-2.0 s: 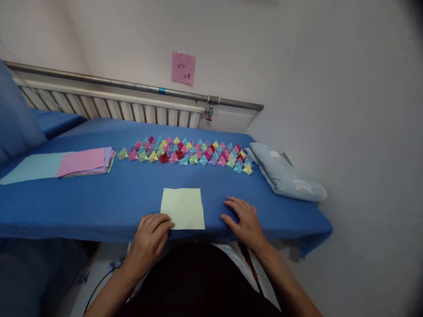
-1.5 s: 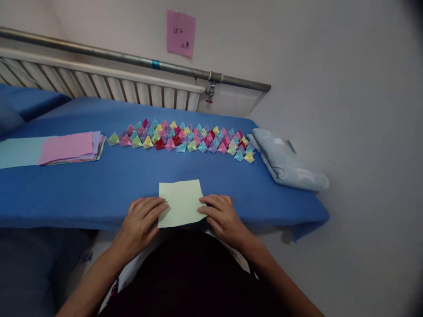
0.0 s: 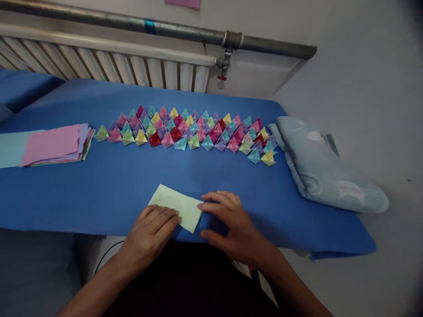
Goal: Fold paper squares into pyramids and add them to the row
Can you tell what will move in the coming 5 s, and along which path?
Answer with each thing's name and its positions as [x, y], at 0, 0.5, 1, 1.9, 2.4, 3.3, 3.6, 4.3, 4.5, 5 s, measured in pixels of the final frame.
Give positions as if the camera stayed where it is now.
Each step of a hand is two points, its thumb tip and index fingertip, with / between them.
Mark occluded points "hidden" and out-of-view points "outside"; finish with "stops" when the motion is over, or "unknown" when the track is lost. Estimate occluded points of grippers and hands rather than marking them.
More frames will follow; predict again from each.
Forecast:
light green origami paper: [176, 208] [171, 205] [170, 201] [169, 201] [183, 220] [186, 218] [183, 211] [183, 211] [183, 211] [186, 213]
left hand: [172, 223]/[182, 219] [172, 223]/[175, 216] [170, 213]/[169, 215] [167, 218]/[174, 213] [162, 213]/[165, 205] [180, 231]/[184, 225] [178, 227]/[182, 224] [173, 225]/[183, 222] [179, 229]/[183, 222] [177, 230]/[185, 226]
right hand: [203, 226]/[196, 207] [198, 214]/[192, 213] [195, 209]/[198, 212] [191, 210]/[191, 209] [181, 205]/[174, 183] [211, 216]/[202, 217] [206, 224]/[200, 222] [205, 215]/[205, 221] [203, 222]/[203, 226] [199, 235]/[190, 224]

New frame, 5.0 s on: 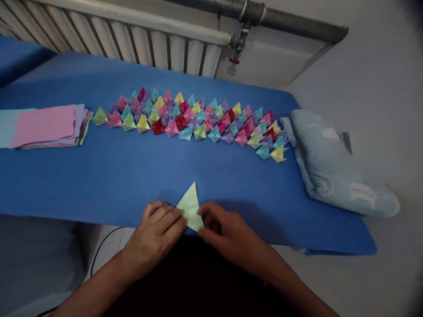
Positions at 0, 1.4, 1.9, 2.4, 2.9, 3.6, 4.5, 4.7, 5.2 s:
light green origami paper: [190, 208] [170, 193] [194, 209] [192, 204] [191, 206] [193, 199] [186, 192] [191, 188] [197, 188]
left hand: [180, 224]/[188, 221] [149, 201]/[152, 198] [174, 214]/[181, 202] [177, 209]/[178, 199] [176, 197]/[175, 200] [181, 193]/[181, 185] [180, 191]/[186, 186] [183, 189]/[187, 185] [186, 187]/[194, 175]
right hand: [203, 231]/[194, 218] [192, 197]/[193, 174] [198, 190]/[200, 163] [196, 184]/[198, 160] [207, 191]/[200, 190] [200, 199]/[194, 204] [195, 194]/[181, 183] [198, 188]/[199, 160] [199, 185]/[194, 174]

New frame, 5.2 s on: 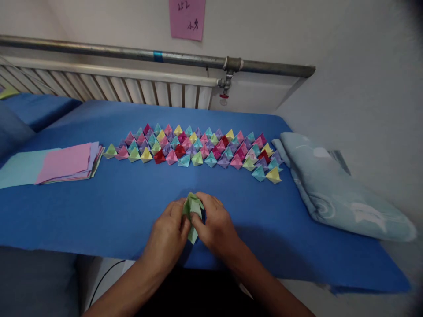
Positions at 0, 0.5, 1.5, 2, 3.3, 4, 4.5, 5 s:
light green origami paper: [194, 215] [194, 218] [187, 218] [191, 225] stops
left hand: [184, 215]/[191, 202] [183, 210]/[192, 201] [185, 204]/[181, 208] [189, 210]/[186, 211] [179, 232]/[188, 225] [180, 217]/[185, 205] [181, 217]/[184, 211] [175, 224]/[185, 220]
right hand: [196, 212]/[190, 201] [198, 206]/[197, 212] [203, 204]/[200, 193] [199, 218]/[195, 212] [201, 230]/[195, 227] [200, 220]/[197, 213] [197, 226]/[190, 225] [205, 230]/[194, 224]

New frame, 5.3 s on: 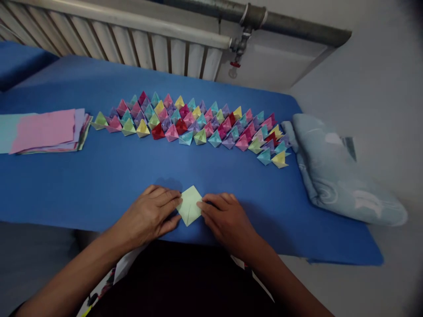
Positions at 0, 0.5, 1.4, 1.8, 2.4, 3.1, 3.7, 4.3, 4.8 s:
light green origami paper: [190, 206] [188, 204] [187, 205] [187, 206] [188, 205] [187, 206] [191, 208] [190, 206] [197, 180]
left hand: [179, 213]/[185, 201] [178, 206]/[184, 201] [178, 202]/[180, 200] [179, 197]/[178, 199] [178, 195]/[177, 199] [173, 195]/[169, 194] [183, 196]/[192, 190] [182, 192]/[195, 188] [193, 184]/[186, 183]
right hand: [204, 211]/[196, 205] [188, 218]/[184, 212] [191, 200]/[187, 200] [193, 198]/[189, 186] [189, 202]/[186, 204] [190, 199]/[188, 200] [197, 200]/[194, 196] [214, 203]/[211, 197] [199, 199]/[198, 184]

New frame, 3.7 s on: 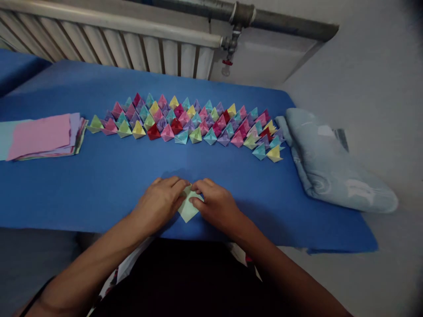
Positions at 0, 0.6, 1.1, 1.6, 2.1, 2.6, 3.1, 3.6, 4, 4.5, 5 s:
light green origami paper: [189, 205] [188, 204] [193, 178] [199, 188] [197, 200] [198, 198] [197, 195] [197, 195] [199, 195] [196, 191] [191, 197]
left hand: [181, 194]/[189, 188] [180, 190]/[193, 186] [189, 181]/[183, 180] [191, 183]/[196, 184] [190, 204]/[196, 201] [189, 206]/[191, 202] [188, 196]/[183, 199] [188, 196]/[182, 194] [191, 208]/[200, 203] [186, 210]/[199, 202] [170, 213]/[186, 203]
right hand: [195, 198]/[192, 193] [211, 199]/[208, 193] [196, 195]/[194, 181] [204, 189]/[200, 190] [203, 205]/[197, 204] [208, 203]/[205, 205] [208, 197]/[209, 201] [207, 197]/[211, 202] [206, 200]/[212, 201] [199, 201]/[191, 204] [199, 198]/[190, 201]

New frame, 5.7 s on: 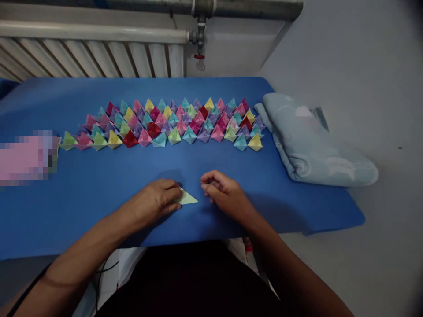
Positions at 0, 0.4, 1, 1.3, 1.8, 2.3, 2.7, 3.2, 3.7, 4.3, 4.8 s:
light green origami paper: [186, 197] [180, 189] [171, 174] [175, 172] [183, 174] [181, 178] [171, 185] [182, 187] [183, 186] [175, 195] [177, 204]
right hand: [203, 184]/[201, 183] [204, 183]/[202, 182] [178, 189]/[174, 179] [183, 178]/[177, 171] [193, 174]/[183, 167] [197, 178]/[179, 175] [185, 182]/[180, 174] [185, 176]/[185, 185] [185, 173]/[186, 183] [187, 193]/[186, 182] [188, 202]/[180, 203]

